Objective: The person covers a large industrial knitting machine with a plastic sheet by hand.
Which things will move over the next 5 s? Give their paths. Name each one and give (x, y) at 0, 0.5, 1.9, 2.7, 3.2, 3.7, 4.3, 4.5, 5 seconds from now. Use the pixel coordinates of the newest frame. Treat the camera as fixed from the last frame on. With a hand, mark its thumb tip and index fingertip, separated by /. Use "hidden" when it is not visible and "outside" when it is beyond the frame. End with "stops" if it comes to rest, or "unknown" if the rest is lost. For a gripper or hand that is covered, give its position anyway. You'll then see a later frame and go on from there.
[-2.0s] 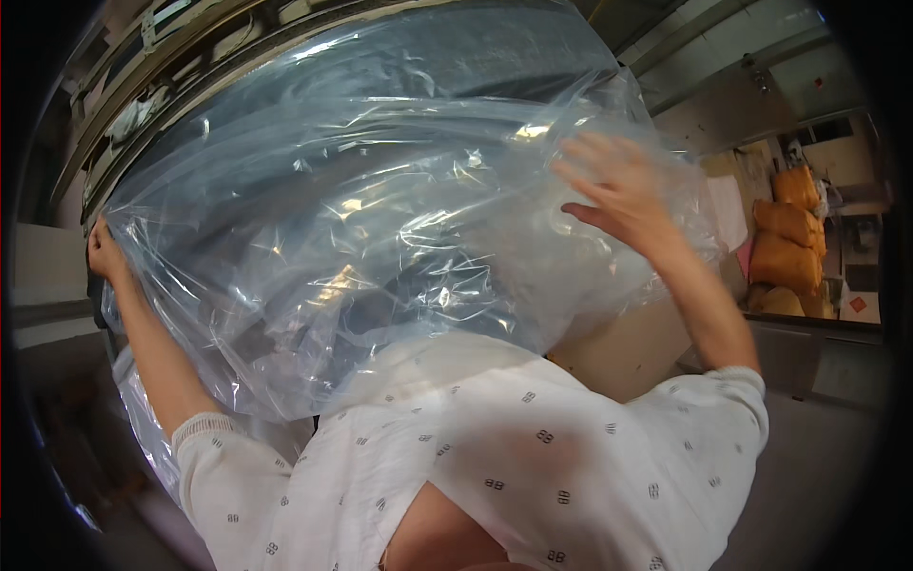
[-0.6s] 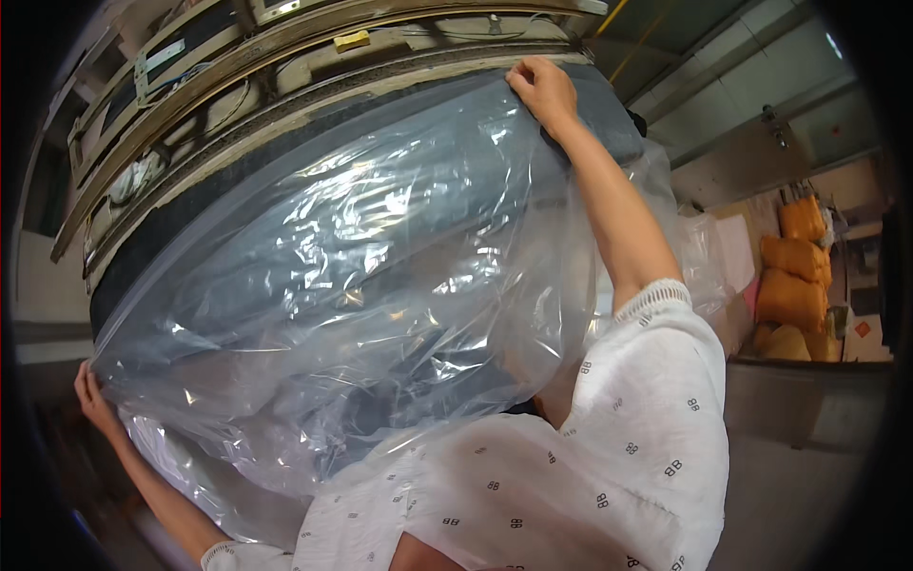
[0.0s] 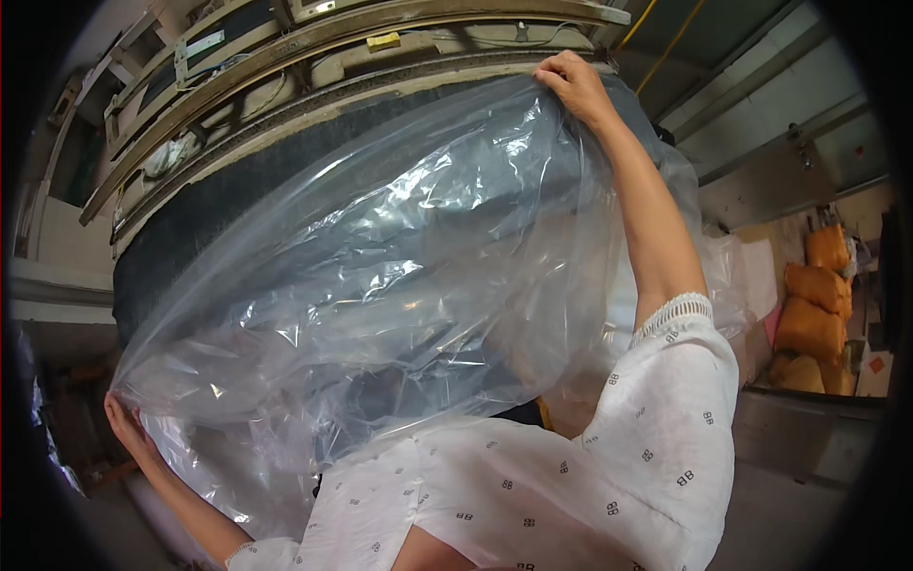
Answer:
large clear plastic sheet: (385, 285) (372, 257) (365, 247) (282, 360) (264, 388) (285, 367) (262, 372) (254, 385) (261, 395)
left hand: (108, 400)/(108, 391) (120, 255)/(119, 258) (79, 283)/(84, 280) (449, 215)/(437, 209) (382, 281)/(373, 273) (199, 277)/(192, 271) (180, 313)/(178, 310) (178, 339)/(173, 333) (205, 384)/(203, 387)
right hand: (540, 77)/(540, 73) (582, 53)/(582, 55) (568, 84)/(582, 102) (569, 191)/(571, 197) (532, 207)/(529, 194) (345, 379)/(341, 377) (298, 374)/(301, 378) (291, 378)/(293, 383) (273, 393)/(274, 387)

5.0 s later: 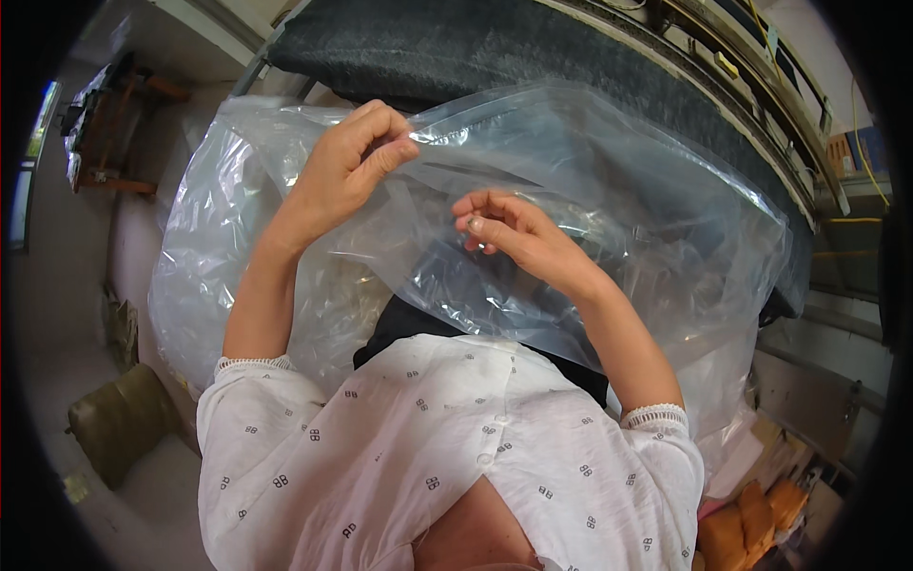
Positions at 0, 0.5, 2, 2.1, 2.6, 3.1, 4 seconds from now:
large clear plastic sheet: (464, 214) (486, 236) (644, 263) (650, 266) (618, 320) (635, 336) (614, 206)
left hand: (414, 150)/(400, 151) (419, 231)/(412, 233) (715, 179)/(703, 170) (711, 187)/(698, 178) (154, 92)/(164, 69) (290, 2)/outside (308, 24)/(307, 28)
right hand: (477, 223)/(462, 217) (476, 227)/(464, 220) (758, 256)/(757, 242) (763, 265)/(762, 261) (690, 397)/(686, 404) (679, 476)/(687, 471) (802, 260)/(809, 256)

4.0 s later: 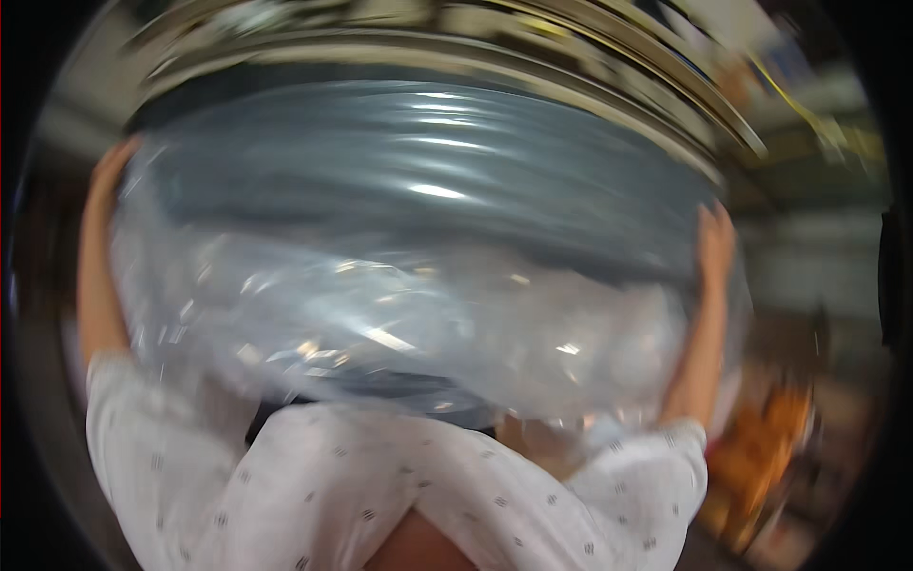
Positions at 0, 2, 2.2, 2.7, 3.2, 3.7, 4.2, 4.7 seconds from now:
large clear plastic sheet: (414, 250) (432, 246) (452, 229) (435, 233) (388, 268) (399, 283) (384, 214) (356, 196)
left hand: (125, 154)/(129, 153) (130, 132)/(130, 133) (128, 137)/(126, 137) (95, 185)/(96, 178) (37, 291)/(37, 281) (66, 349)/(67, 340) (111, 128)/(113, 124) (150, 77)/(150, 78)
right hand: (702, 206)/(710, 197) (634, 301)/(620, 289) (743, 251)/(733, 237) (675, 172)/(674, 166) (604, 171)/(609, 153) (610, 133)/(616, 125) (683, 136)/(685, 138) (695, 141)/(698, 144)

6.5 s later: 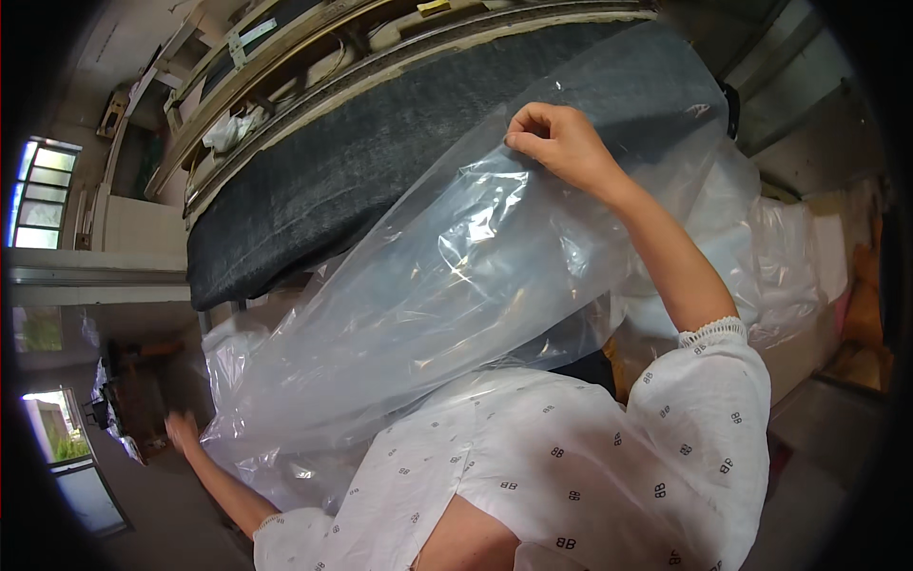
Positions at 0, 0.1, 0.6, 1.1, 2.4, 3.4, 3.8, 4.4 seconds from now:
large clear plastic sheet: (442, 278) (447, 285) (494, 263) (522, 227) (511, 228) (465, 207) (356, 239) (340, 238)
left hand: (188, 412)/(178, 413) (185, 351)/(174, 340) (481, 142)/(488, 159) (513, 147)/(506, 160) (533, 134)/(539, 126) (160, 284)/(164, 283) (179, 235)/(181, 232) (178, 234)/(180, 235)
right hand: (515, 141)/(519, 141) (509, 145)/(505, 142) (549, 199)/(518, 167) (585, 203)/(546, 149) (595, 196)/(551, 141) (659, 58)/(665, 44) outside (271, 293)/(292, 289)

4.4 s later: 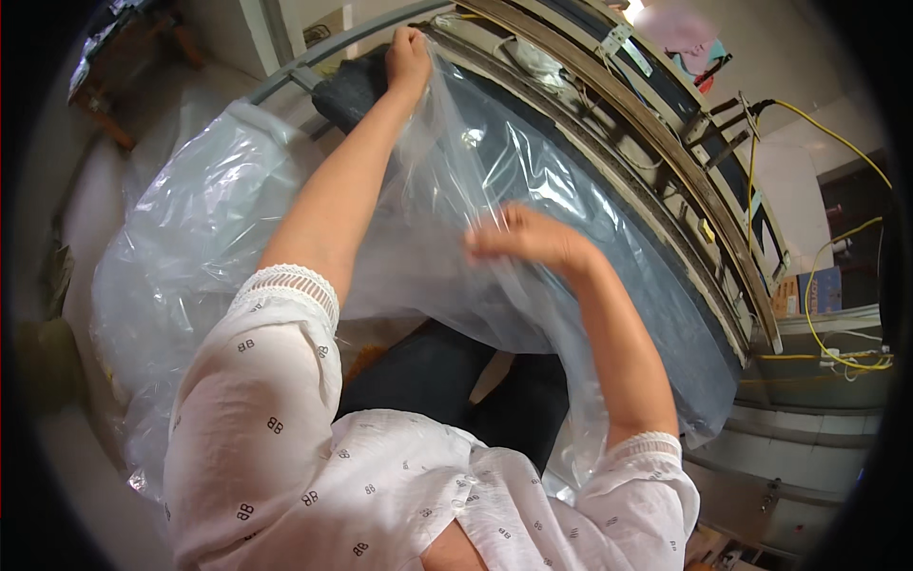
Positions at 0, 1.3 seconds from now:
large clear plastic sheet: (492, 236) (505, 251)
left hand: (417, 33)/(414, 36) (316, 20)/(309, 24)
right hand: (470, 232)/(475, 248) (586, 505)/(594, 487)

